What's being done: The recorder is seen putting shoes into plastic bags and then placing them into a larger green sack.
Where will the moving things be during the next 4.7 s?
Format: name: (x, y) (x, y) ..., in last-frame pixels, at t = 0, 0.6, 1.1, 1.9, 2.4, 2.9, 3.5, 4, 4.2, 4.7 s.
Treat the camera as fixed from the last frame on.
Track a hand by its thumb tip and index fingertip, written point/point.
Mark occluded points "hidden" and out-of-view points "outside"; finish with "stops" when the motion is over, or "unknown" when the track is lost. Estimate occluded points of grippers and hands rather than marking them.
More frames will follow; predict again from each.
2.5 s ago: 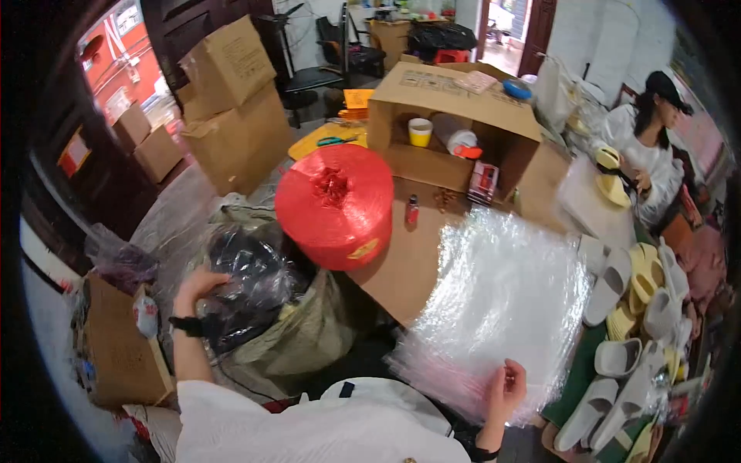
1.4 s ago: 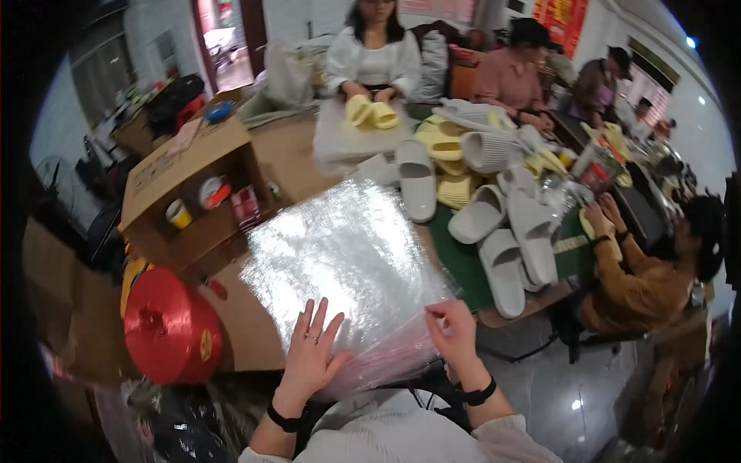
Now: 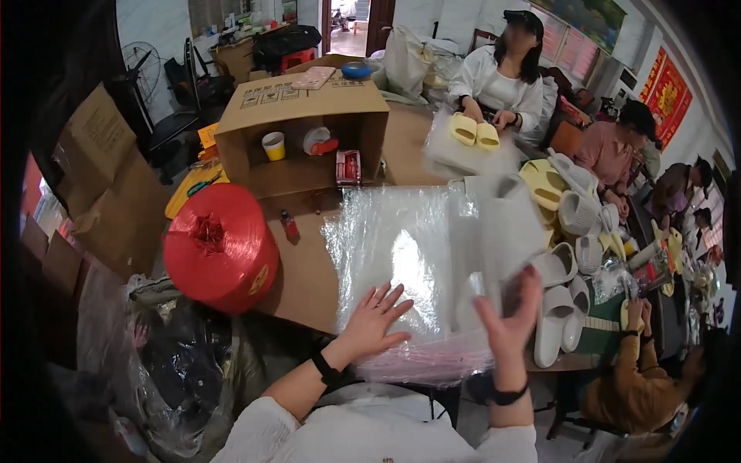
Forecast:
pair of grey slippers: (505, 241) (390, 278) (382, 287) (336, 307) (336, 293) (348, 292) (373, 299) (393, 288) (419, 266) (419, 266)
left hand: (408, 335)/(409, 302) (398, 339)/(402, 309) (379, 338)/(380, 320) (337, 355)/(335, 338) (341, 330)/(340, 318) (350, 334)/(344, 322) (383, 340)/(370, 323) (378, 324)/(371, 317) (429, 360)/(407, 344) outside
right hand: (488, 304)/(527, 272) (400, 335)/(415, 304) (457, 350)/(467, 330) (532, 329)/(539, 319) (528, 324)/(532, 318) (523, 325)/(528, 321) (521, 335)/(527, 332) (530, 334)/(532, 333) (528, 328)/(529, 325) (521, 316)/(521, 306)

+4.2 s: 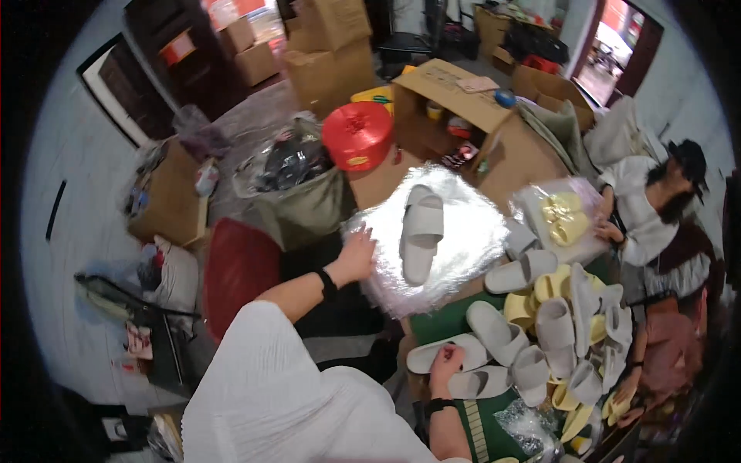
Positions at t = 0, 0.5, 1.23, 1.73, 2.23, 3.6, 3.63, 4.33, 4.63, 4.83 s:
olive woven sack: (295, 185) (295, 185) (295, 185) (295, 185) (295, 185) (288, 166) stops
left hand: (370, 263)/(372, 244) (268, 386)/(265, 371) (170, 331)/(168, 320) (169, 282)/(174, 275) (201, 199)/(209, 197) (237, 168)/(238, 170) stops
right hand: (443, 349)/(445, 347) (453, 340)/(461, 335) (169, 331)/(173, 322) (177, 250)/(184, 246) (237, 186)/(236, 198) (238, 191)/(233, 193) (238, 190)/(234, 192) (244, 190)/(241, 192) (237, 188)/(234, 190) (236, 188)/(232, 189)

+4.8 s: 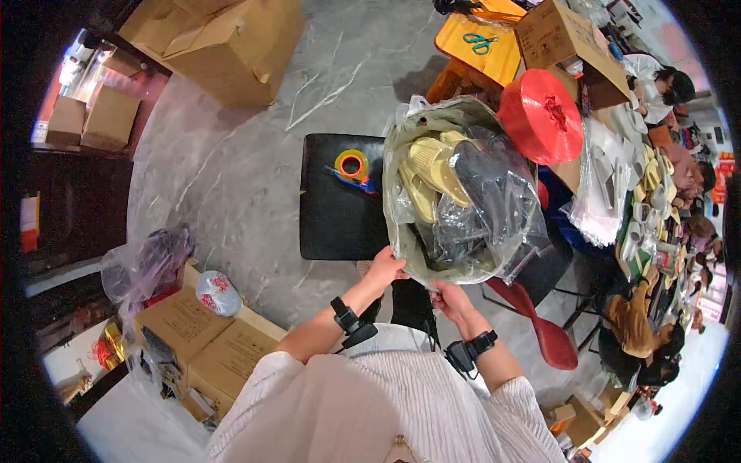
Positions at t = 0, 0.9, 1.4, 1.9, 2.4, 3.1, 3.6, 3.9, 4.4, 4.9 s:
olive woven sack: (460, 192) (441, 185) (448, 184) (454, 191) (441, 195) (435, 203) (441, 194) (447, 193) (441, 199) (449, 191)
red twine roll: (541, 117) (541, 117) (541, 117) (541, 117) (544, 115) (557, 115) (557, 115) (557, 115) (539, 124) (558, 119)
left hand: (405, 259)/(407, 250) (379, 263)/(380, 259) (395, 231)/(392, 234) (397, 228)/(396, 223) (388, 251)/(387, 249) (366, 245)/(359, 244) (378, 258)/(378, 264) (389, 253)/(390, 260) (382, 253)/(371, 256) (392, 253)/(385, 250)
right hand: (432, 281)/(431, 287) (395, 258)/(393, 265) (422, 246)/(417, 251) (460, 235)/(460, 242) (511, 133)/(538, 105) (580, 127)/(582, 118) (564, 101)/(564, 97) (563, 101)/(569, 91) (550, 127)/(568, 103) (561, 99)/(579, 81)

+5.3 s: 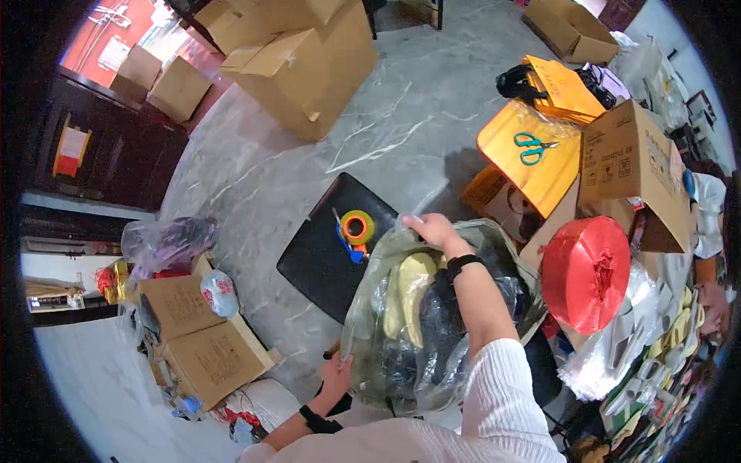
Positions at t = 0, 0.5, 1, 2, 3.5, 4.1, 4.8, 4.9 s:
olive woven sack: (434, 315) (432, 320) (441, 337) (392, 384) outside outside outside outside
left hand: (350, 357)/(347, 349) (341, 376)/(344, 370) (336, 385)/(335, 379) (320, 382)/(331, 372) outside outside outside outside
right hand: (405, 220)/(416, 216) (424, 232)/(421, 237) (432, 344)/(444, 325) (396, 439)/(397, 437) outside outside outside outside

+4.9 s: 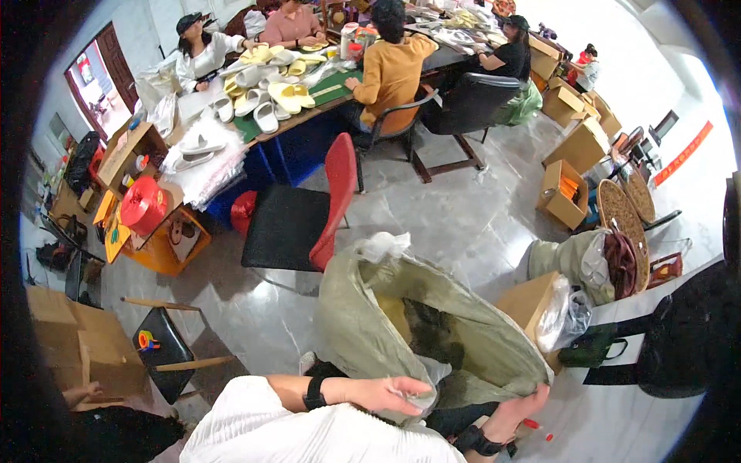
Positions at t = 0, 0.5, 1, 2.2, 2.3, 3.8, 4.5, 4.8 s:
olive woven sack: (423, 330) (486, 292) (487, 233) (567, 172) (567, 169) (569, 83) (551, 91) (546, 98)
left hand: (413, 411)/(429, 394) (500, 364)/(505, 363) (526, 288)/(540, 277) (545, 148)/(541, 148) (545, 143)/(542, 144) (563, 81)/(560, 79) (557, 99)/(555, 100) (558, 100)/(556, 104)
right hand: (537, 384)/(535, 371) (578, 338)/(576, 331) (596, 256)/(595, 251) (612, 217)/(608, 213) (614, 216)/(610, 212) (585, 99)/(585, 96) (565, 97)/(562, 94) (558, 116)/(557, 109)

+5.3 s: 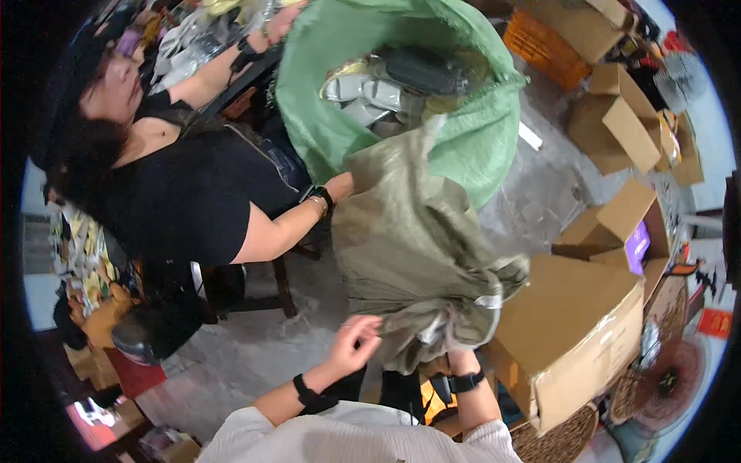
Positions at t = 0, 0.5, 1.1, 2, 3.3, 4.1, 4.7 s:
olive woven sack: (417, 255) (490, 192) (395, 162) (391, 144) (483, 58) outside outside
left hand: (374, 340)/(372, 321) (375, 342)/(373, 325) (371, 300)/(385, 305) (330, 258)/(346, 251) outside (513, 22)/outside outside
right hand: (441, 313)/(444, 299) (593, 289)/(584, 240) (412, 21)/(402, 31) (431, 63)/(465, 60) (540, 64)/(512, 33) outside outside

